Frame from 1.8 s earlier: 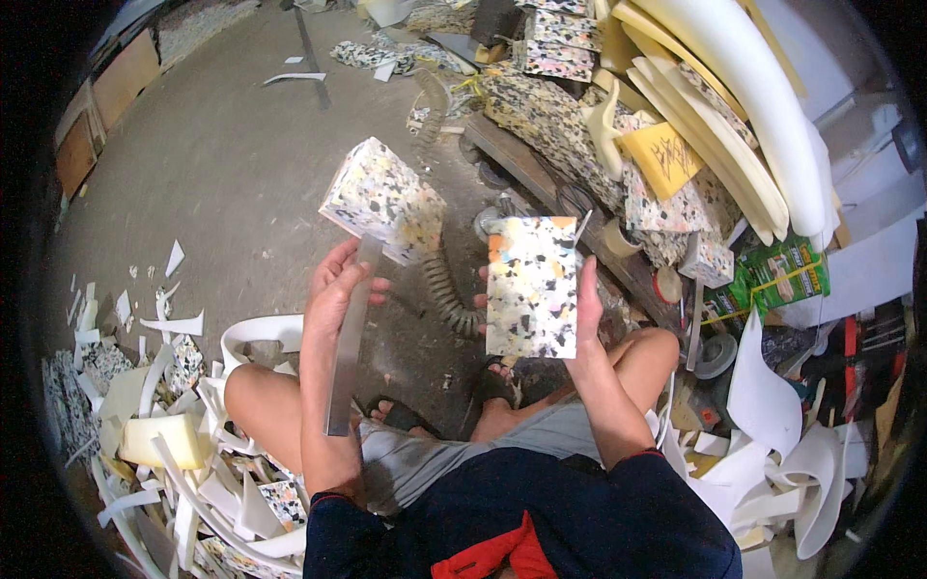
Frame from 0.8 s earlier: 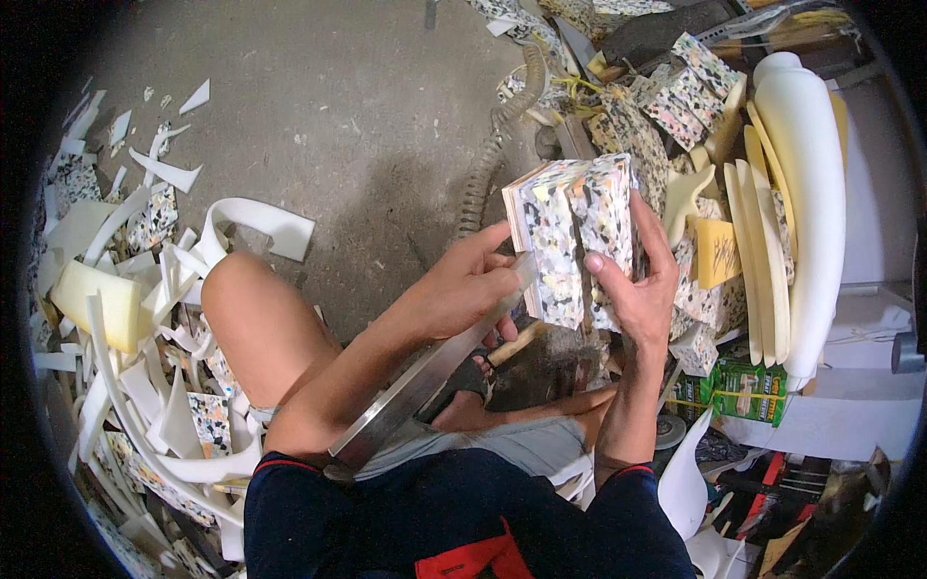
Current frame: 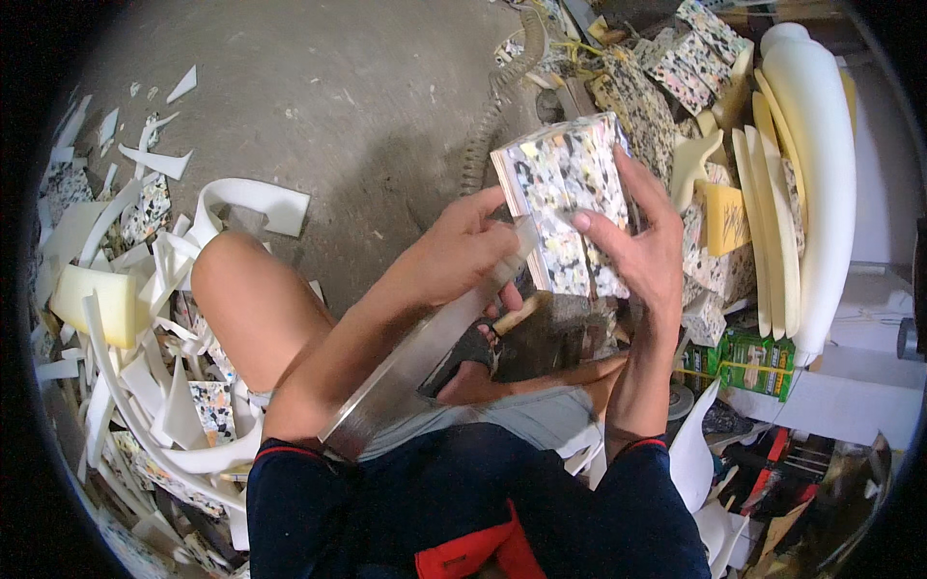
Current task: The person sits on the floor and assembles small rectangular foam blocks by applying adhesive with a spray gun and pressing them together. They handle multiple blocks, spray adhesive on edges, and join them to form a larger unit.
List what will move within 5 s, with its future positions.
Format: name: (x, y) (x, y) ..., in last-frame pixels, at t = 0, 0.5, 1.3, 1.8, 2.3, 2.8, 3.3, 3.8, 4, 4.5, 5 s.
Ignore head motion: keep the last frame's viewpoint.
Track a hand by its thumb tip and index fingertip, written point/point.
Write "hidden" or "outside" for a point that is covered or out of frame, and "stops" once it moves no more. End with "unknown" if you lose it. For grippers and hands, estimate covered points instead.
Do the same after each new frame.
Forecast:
speckled foam block with plywood base and metal bracket: (539, 211) (532, 211) (538, 188) (609, 171) (612, 179) (611, 176) (615, 180) (609, 158) (605, 153) (608, 155) (578, 216)
speckled rectangular foam block: (597, 193) (590, 195) (594, 184) (668, 218) (675, 229) (676, 229) (678, 232) (675, 200) (669, 191) (678, 188) (622, 177)
left hand: (523, 242)/(542, 206) (507, 235)/(526, 220) (505, 234)/(513, 190) (514, 253)/(528, 166) (508, 254)/(524, 166) (514, 259)/(524, 174) (518, 264)/(531, 177) (524, 253)/(525, 168) (517, 252)/(516, 165) (520, 257)/(521, 166) (520, 235)/(527, 205)
right hand: (576, 220)/(620, 157) (567, 215)/(603, 153) (562, 226)/(614, 148) (601, 283)/(720, 204) (604, 281)/(710, 211) (624, 280)/(703, 227) (631, 287)/(700, 220) (628, 262)/(697, 207) (626, 257)/(672, 224) (626, 241)/(653, 219) (675, 258)/(679, 223)

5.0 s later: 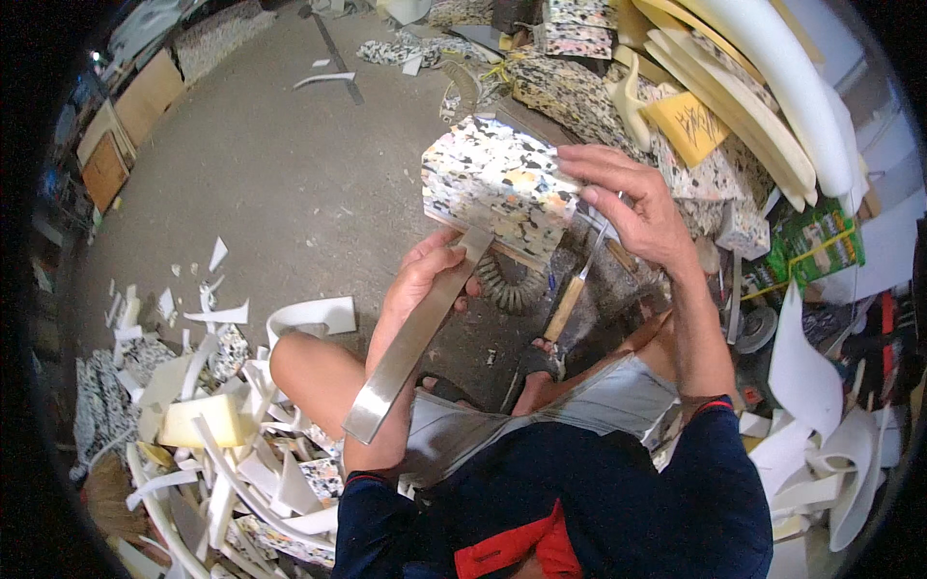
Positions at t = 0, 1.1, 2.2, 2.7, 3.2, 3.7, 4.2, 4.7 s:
speckled foam block with plywood base and metal bracket: (490, 210) (513, 246) (481, 223) (478, 217) (468, 162) (469, 250) (481, 281) (483, 277)
speckled rectangular foam block: (503, 162) (538, 182) (505, 156) (506, 153) (552, 156) (530, 235) (550, 253) (549, 249)
left hand: (460, 247)/(471, 224) (461, 295)/(484, 266) (468, 280)/(459, 245) (473, 285)/(450, 238) (444, 247)/(419, 192) (441, 231)/(415, 207) (452, 298)/(408, 227) (457, 311)/(413, 234)
right hand: (584, 191)/(560, 163) (611, 226)/(595, 217) (548, 240)/(550, 199) (541, 246)/(542, 202) (595, 183)/(572, 177) (562, 235)/(557, 217) (552, 235)/(565, 181) (548, 250)/(570, 193)

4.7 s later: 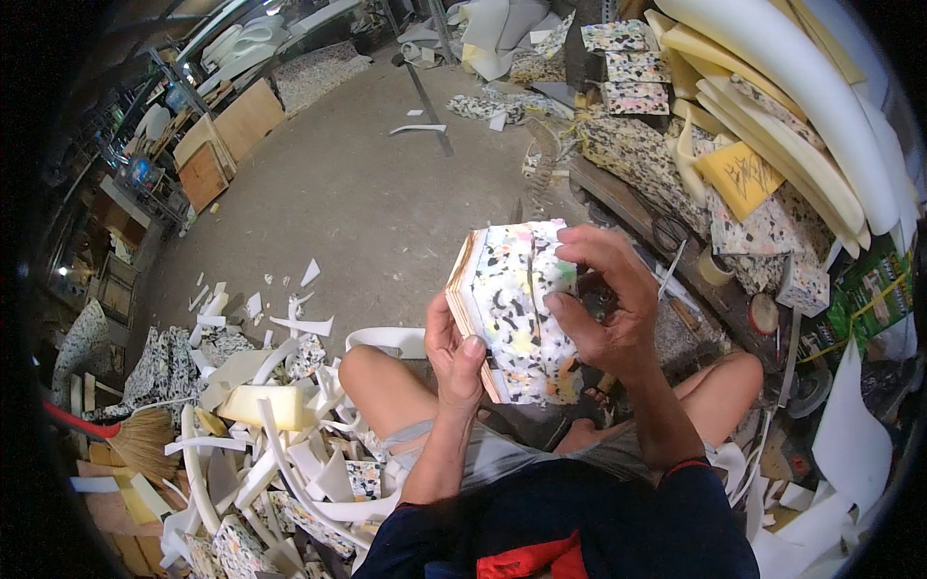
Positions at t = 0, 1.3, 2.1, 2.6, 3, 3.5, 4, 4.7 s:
speckled foam block with plywood base and metal bracket: (500, 314) (517, 304) (505, 308) (503, 310) (457, 333) (471, 306) (478, 320) (478, 320)
speckled rectangular foam block: (556, 297) (577, 283) (546, 281) (533, 287) (464, 271) (469, 280) (479, 309) (479, 309)
left hand: (476, 337)/(460, 277) (507, 378)/(468, 304) (463, 278)/(464, 250) (474, 285)/(479, 260) (418, 257)/(456, 239) (371, 304)/(381, 306) (445, 297)/(427, 300) (450, 310)/(434, 313)
right hand: (552, 297)/(565, 251) (584, 346)/(589, 288) (566, 276)/(559, 230) (533, 314)/(543, 242) (571, 295)/(581, 246) (526, 366)/(542, 362) (487, 308)/(493, 295) (466, 324)/(453, 301)

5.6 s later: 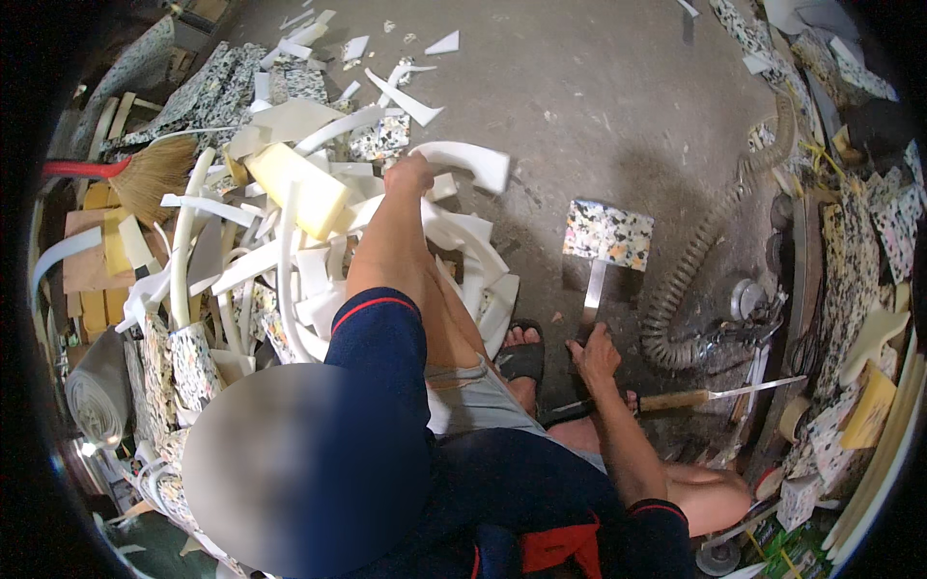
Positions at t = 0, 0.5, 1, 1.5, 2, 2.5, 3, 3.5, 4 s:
speckled foam block with plywood base and metal bracket: (604, 258) (611, 246) (640, 191) (688, 94) (684, 143) (687, 147) (688, 131) (686, 136) (684, 138)
speckled rectangular foam block: (608, 232) (615, 210) (636, 104) (705, 135) (693, 174) (697, 175) (692, 171) stops
curved white foam strip: (435, 153) (176, 251) (180, 267) (191, 302) stops
metal spray gun with coiled hose: (752, 303) (752, 303) (752, 303) (752, 303) (756, 310) (755, 308) (751, 306) (697, 354) (686, 352)
left hand: (422, 181)/(416, 170) (203, 312)/(188, 312) (593, 292)/(593, 284) (584, 185)/(563, 198) (578, 194)/(551, 205) (583, 201)/(555, 203) (556, 172)/(524, 172) (551, 171)/(518, 167) (547, 171)/(512, 167)
right hand: (572, 344)/(600, 333) (588, 314)/(591, 319) (571, 340)/(592, 313) (726, 317)/(755, 324) (747, 343)/(749, 345) (744, 334)/(757, 343) (749, 316)/(754, 317) (703, 395)/(706, 349) (700, 394)/(694, 329)

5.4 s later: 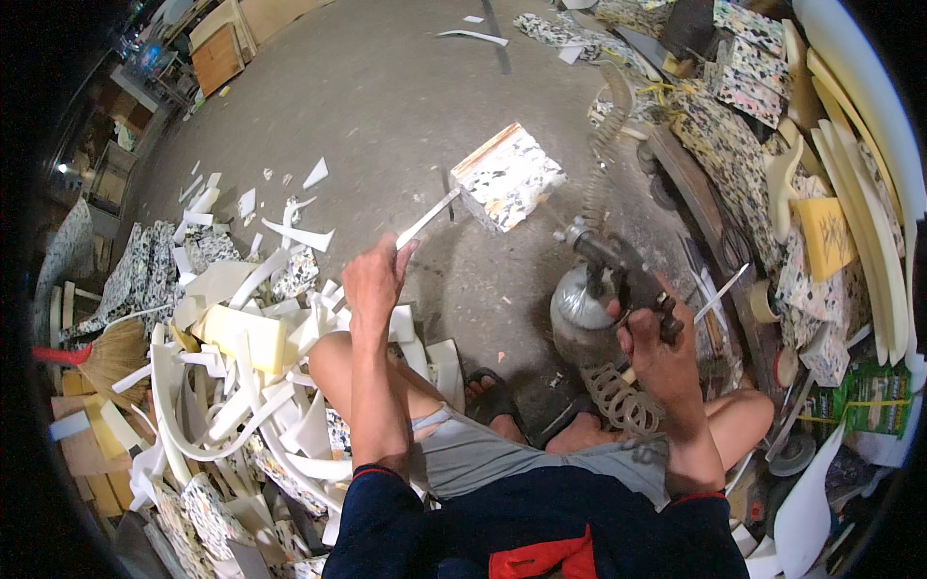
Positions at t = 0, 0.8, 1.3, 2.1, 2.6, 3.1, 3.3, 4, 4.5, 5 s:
speckled foam block with plywood base and metal bracket: (497, 169) (503, 179) (479, 162) (502, 153) (507, 155) (494, 152) (509, 159) (516, 169) (513, 168) (508, 163)
speckled rectangular foam block: (526, 195) (529, 206) (511, 175) (479, 125) (482, 127) (471, 124) (485, 132) (499, 137) (494, 137) (487, 131)
metal spray gun with coiled hose: (597, 292) (597, 281) (606, 300) (568, 264) (549, 282) (602, 266) (598, 272) (563, 270) (601, 260) (568, 304)
left hand: (413, 245)/(388, 255) (413, 250)/(390, 256) (411, 243)/(390, 249) (427, 244)/(409, 245) (423, 243)/(406, 245) (413, 242)/(398, 245) (420, 245)/(406, 249) stops
right hand: (631, 306)/(619, 285) (644, 280)/(624, 278) (643, 308)/(623, 303) (580, 276)/(583, 264) (572, 295)/(570, 285) (639, 274)/(626, 272) (624, 280)/(622, 270) (603, 269)/(594, 278) (643, 261)/(627, 274) (607, 309)/(597, 311)

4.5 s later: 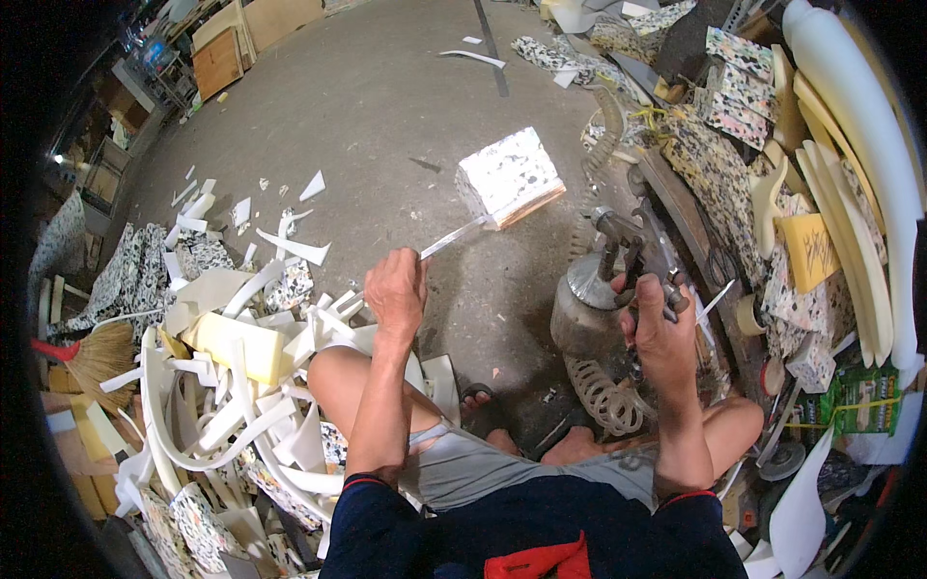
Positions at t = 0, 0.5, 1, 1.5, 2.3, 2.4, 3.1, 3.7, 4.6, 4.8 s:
speckled foam block with plywood base and metal bracket: (516, 188) (511, 184) (505, 179) (493, 181) (324, 184) (361, 188) (695, 74) (784, 152) (814, 235) (816, 251)
speckled rectangular foam block: (498, 158) (492, 152) (486, 148) (471, 152) hidden hidden hidden hidden hidden hidden
metal spray gun with coiled hose: (603, 275) (573, 316) (608, 299) (629, 281) (646, 258) stops
long white foam offcut: hidden hidden hidden hidden hidden hidden (751, 578) outside stops
left hand: (426, 263)/(412, 266) (423, 261)/(409, 264) (419, 260)/(405, 265) (415, 263)/(400, 269) (347, 284)/(345, 287) (361, 278)/(350, 274) (576, 223)/(583, 229) (682, 270)/(666, 244) (757, 295)/(744, 284) (767, 310)/(763, 262)
right hand: (642, 275)/(626, 288) (611, 318)/(599, 322) (644, 304)/(627, 306) (665, 285)/(657, 284) (624, 291)/(659, 292) (623, 311)/(645, 306) outside outside outside outside

